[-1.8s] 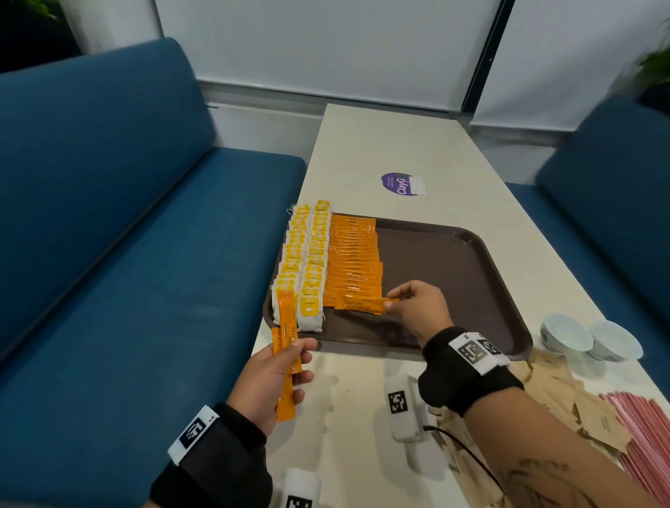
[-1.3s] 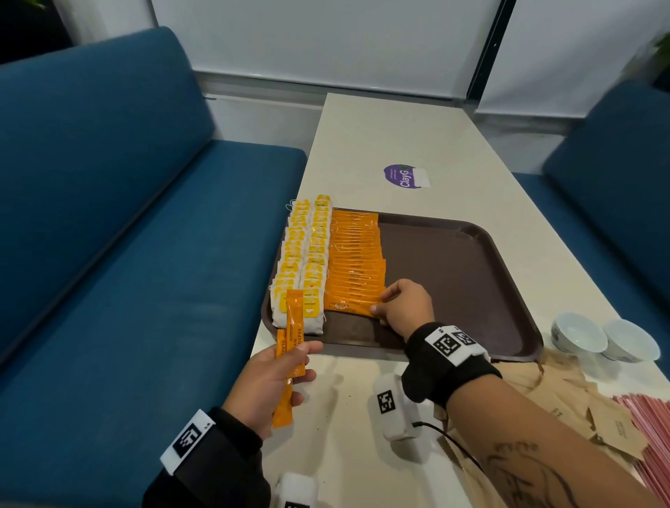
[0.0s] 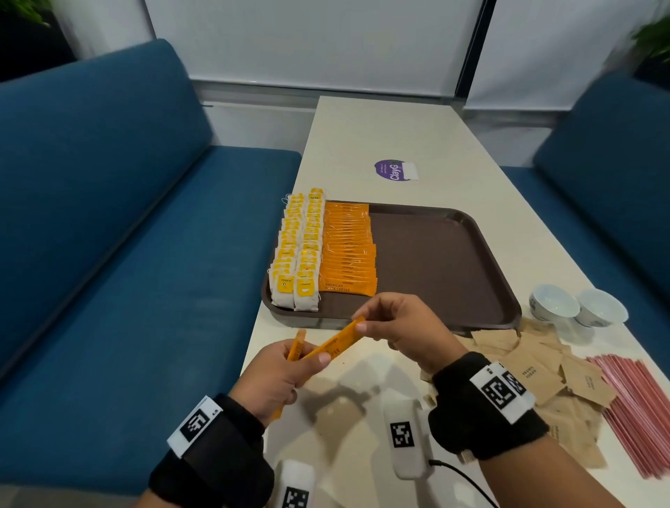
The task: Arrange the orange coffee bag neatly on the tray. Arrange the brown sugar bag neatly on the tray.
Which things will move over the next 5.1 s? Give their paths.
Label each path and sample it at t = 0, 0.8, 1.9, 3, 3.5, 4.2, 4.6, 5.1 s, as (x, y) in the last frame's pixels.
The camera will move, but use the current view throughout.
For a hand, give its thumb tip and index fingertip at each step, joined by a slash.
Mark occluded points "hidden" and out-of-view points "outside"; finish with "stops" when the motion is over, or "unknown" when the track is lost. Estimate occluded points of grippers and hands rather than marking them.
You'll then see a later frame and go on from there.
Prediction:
orange coffee stick: (335, 342) (347, 292) (347, 294) hidden hidden hidden hidden hidden
orange coffee stick: (289, 369) (278, 342) (340, 310) (348, 299) stops
bunch of brown sugar packets: (539, 377) (539, 377) (539, 377) (539, 377) (539, 377) (539, 377) (494, 405) (491, 413)
left hand: (328, 353)/(322, 358) (280, 304)/(289, 304) (302, 322)/(306, 313) (281, 314)/(277, 297) (281, 317)/(278, 302) (390, 349)/(390, 332) (471, 435)/(445, 341) (496, 463)/(462, 347)
right hand: (355, 326)/(356, 321) (368, 290)/(370, 284) (371, 319)/(372, 304) (365, 289)/(377, 279) (355, 232)/(352, 238) (500, 330)/(508, 292) (561, 471)/(536, 343) (519, 458)/(502, 361)

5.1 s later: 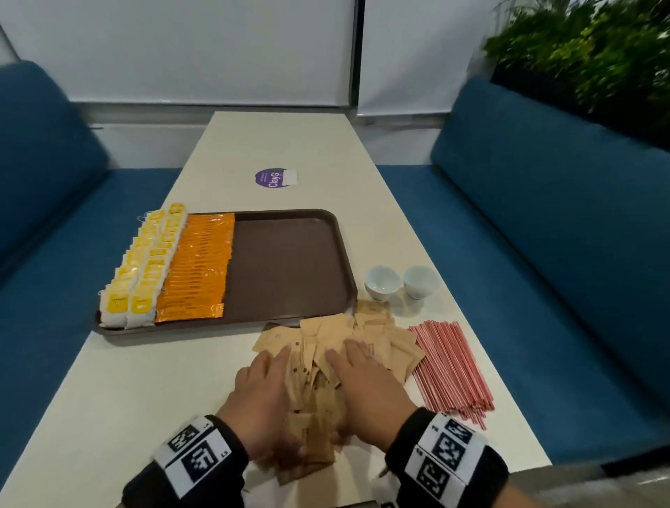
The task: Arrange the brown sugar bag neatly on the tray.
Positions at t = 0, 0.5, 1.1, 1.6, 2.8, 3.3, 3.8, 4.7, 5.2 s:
bunch of brown sugar packets: (312, 393) (291, 394) (299, 386) (293, 377) (285, 380) (258, 367) (234, 332) (216, 330) (209, 325)
brown sugar packet: hidden hidden hidden hidden hidden hidden hidden (234, 284) (226, 268)
left hand: (308, 439)/(287, 337) (296, 417)/(267, 343) (305, 419)/(283, 339) (279, 384)/(290, 340) (268, 406)/(268, 362) (242, 374)/(259, 359) (238, 316)/(240, 294) (206, 327)/(215, 288) (201, 318)/(209, 284)
right hand: (331, 430)/(325, 343) (324, 414)/(306, 352) (316, 405)/(311, 336) (306, 404)/(286, 328) (342, 332)/(318, 306) (309, 320)/(292, 313) (250, 370)/(239, 329) (239, 292)/(241, 286) (233, 278)/(207, 256)

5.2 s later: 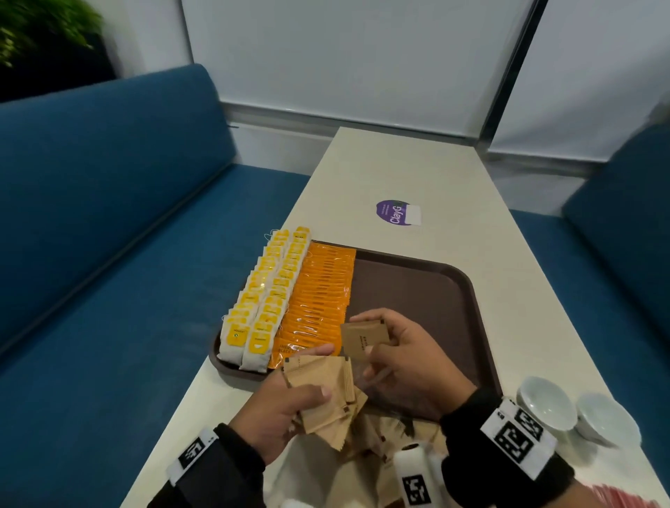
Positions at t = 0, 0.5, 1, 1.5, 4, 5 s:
bunch of brown sugar packets: (325, 395) (326, 372) (318, 369) (309, 374) (321, 375) (322, 404)
brown sugar packet: (364, 340) (366, 360) (374, 254) (367, 256) (367, 250) hidden
brown sugar packet: hidden hidden hidden hidden (332, 347) (365, 325)
brown sugar packet: hidden hidden hidden hidden (327, 398) (329, 426)
left hand: (329, 401)/(338, 351) (336, 376)/(337, 330) (335, 377)/(330, 335) (316, 393)/(319, 349) (339, 382)/(326, 346) (330, 400)/(335, 359)
right hand: (367, 354)/(347, 321) (362, 361)/(365, 344) (380, 256)/(377, 256) (374, 257)/(377, 259) (383, 260)/(383, 264) (376, 317)/(378, 321)

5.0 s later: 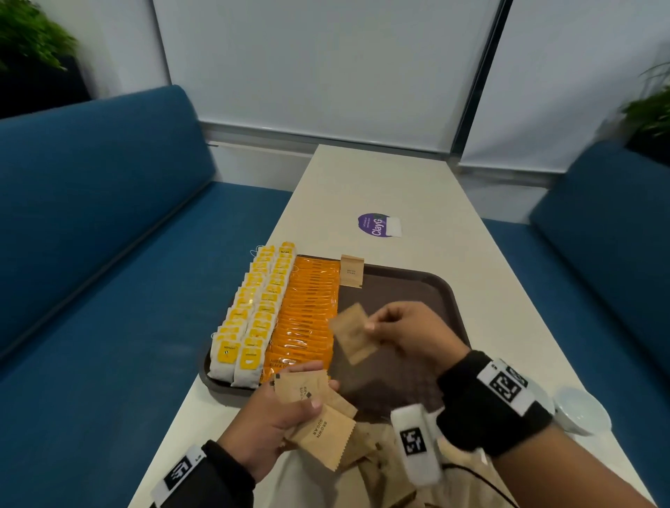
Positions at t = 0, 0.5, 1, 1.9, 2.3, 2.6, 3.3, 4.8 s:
bunch of brown sugar packets: (316, 414) (304, 385) (306, 385) (307, 407) (305, 414) (299, 403) (298, 387) (319, 416)
brown sugar packet: (354, 333) (354, 274) (351, 276) (353, 281) (353, 281) (353, 281) hidden hidden
brown sugar packet: (325, 435) (313, 399) (318, 398) (337, 421) (339, 412) (338, 371) (353, 281) (353, 282)
left hand: (324, 408)/(327, 368) (314, 396)/(315, 360) (319, 400)/(314, 361) (319, 390)/(322, 374) (333, 417)/(326, 387) (322, 396)/(321, 370) (326, 378)/(311, 373) (322, 403)/(331, 382)
right hand: (364, 325)/(366, 328) (364, 275)/(364, 282) (361, 279)/(365, 282) (323, 448)/(351, 414) (347, 401)/(355, 404) (346, 370)/(346, 368) (355, 274)/(360, 279) (367, 345)/(368, 341)

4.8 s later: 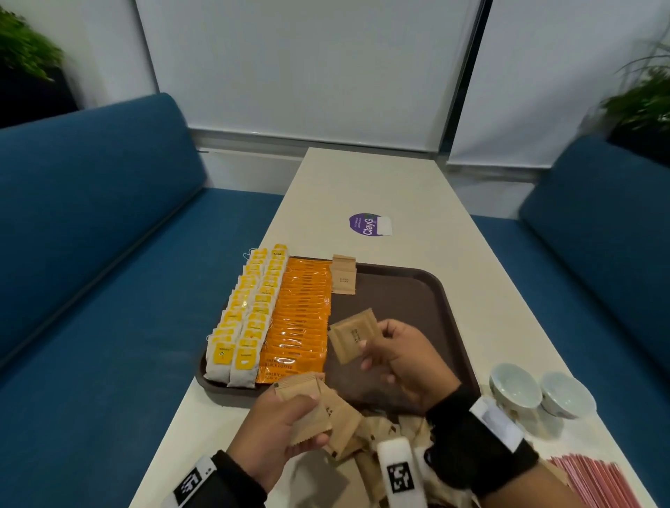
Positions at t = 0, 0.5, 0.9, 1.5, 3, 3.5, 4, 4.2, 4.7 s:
bunch of brown sugar packets: (314, 411) (308, 394) (311, 392) (337, 422) hidden hidden hidden hidden hidden
brown sugar packet: (355, 335) (347, 284) (343, 284) (345, 285) hidden hidden hidden hidden hidden
brown sugar packet: (304, 406) (299, 384) (303, 383) (326, 395) (347, 286) stops
brown sugar packet: hidden hidden hidden hidden (321, 389) (320, 396) (345, 393) (350, 397) (356, 321)
left hand: (317, 398)/(324, 378) (306, 391)/(309, 368) (314, 389)/(314, 369) (334, 397)/(342, 386) (320, 388)/(320, 360) (318, 394)/(321, 365) (333, 391)/(332, 362) (333, 392)/(336, 369) (324, 398)/(327, 380)
right hand: (359, 340)/(360, 336) (351, 281)/(359, 278) (344, 280)/(355, 284) (334, 383)/(338, 380) (357, 284)/(358, 285) (353, 277)/(360, 286) (352, 388)/(352, 379) (353, 424)/(359, 415) (366, 329)/(363, 332)

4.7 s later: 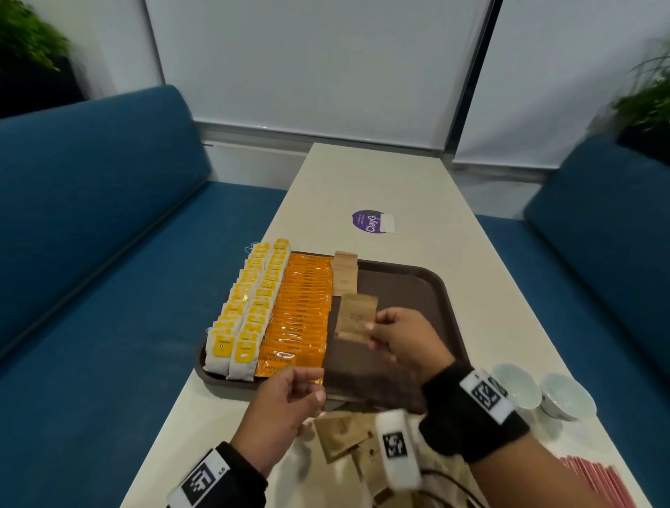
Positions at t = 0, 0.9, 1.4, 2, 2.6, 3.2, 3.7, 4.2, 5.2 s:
brown sugar packet: (356, 317) (345, 286) stops
large bunch of brown sugar packets: (361, 448) (361, 448) (398, 459) (404, 464) (393, 451) (404, 458) (394, 455) (393, 449) (376, 394)
left hand: (322, 393)/(325, 375) (332, 407)/(334, 389) (368, 469)/(356, 400) outside/(382, 432) outside/(386, 418) (409, 507)/(419, 444) (385, 488)/(405, 411) (390, 498)/(385, 410) (392, 416)/(397, 409)
right hand: (366, 325)/(362, 329) (360, 280)/(364, 283) (429, 468)/(429, 410) outside/(442, 434) (414, 506)/(424, 424) (398, 448)/(423, 425) (400, 490)/(422, 431) (410, 489)/(423, 437) (391, 422)/(398, 386)

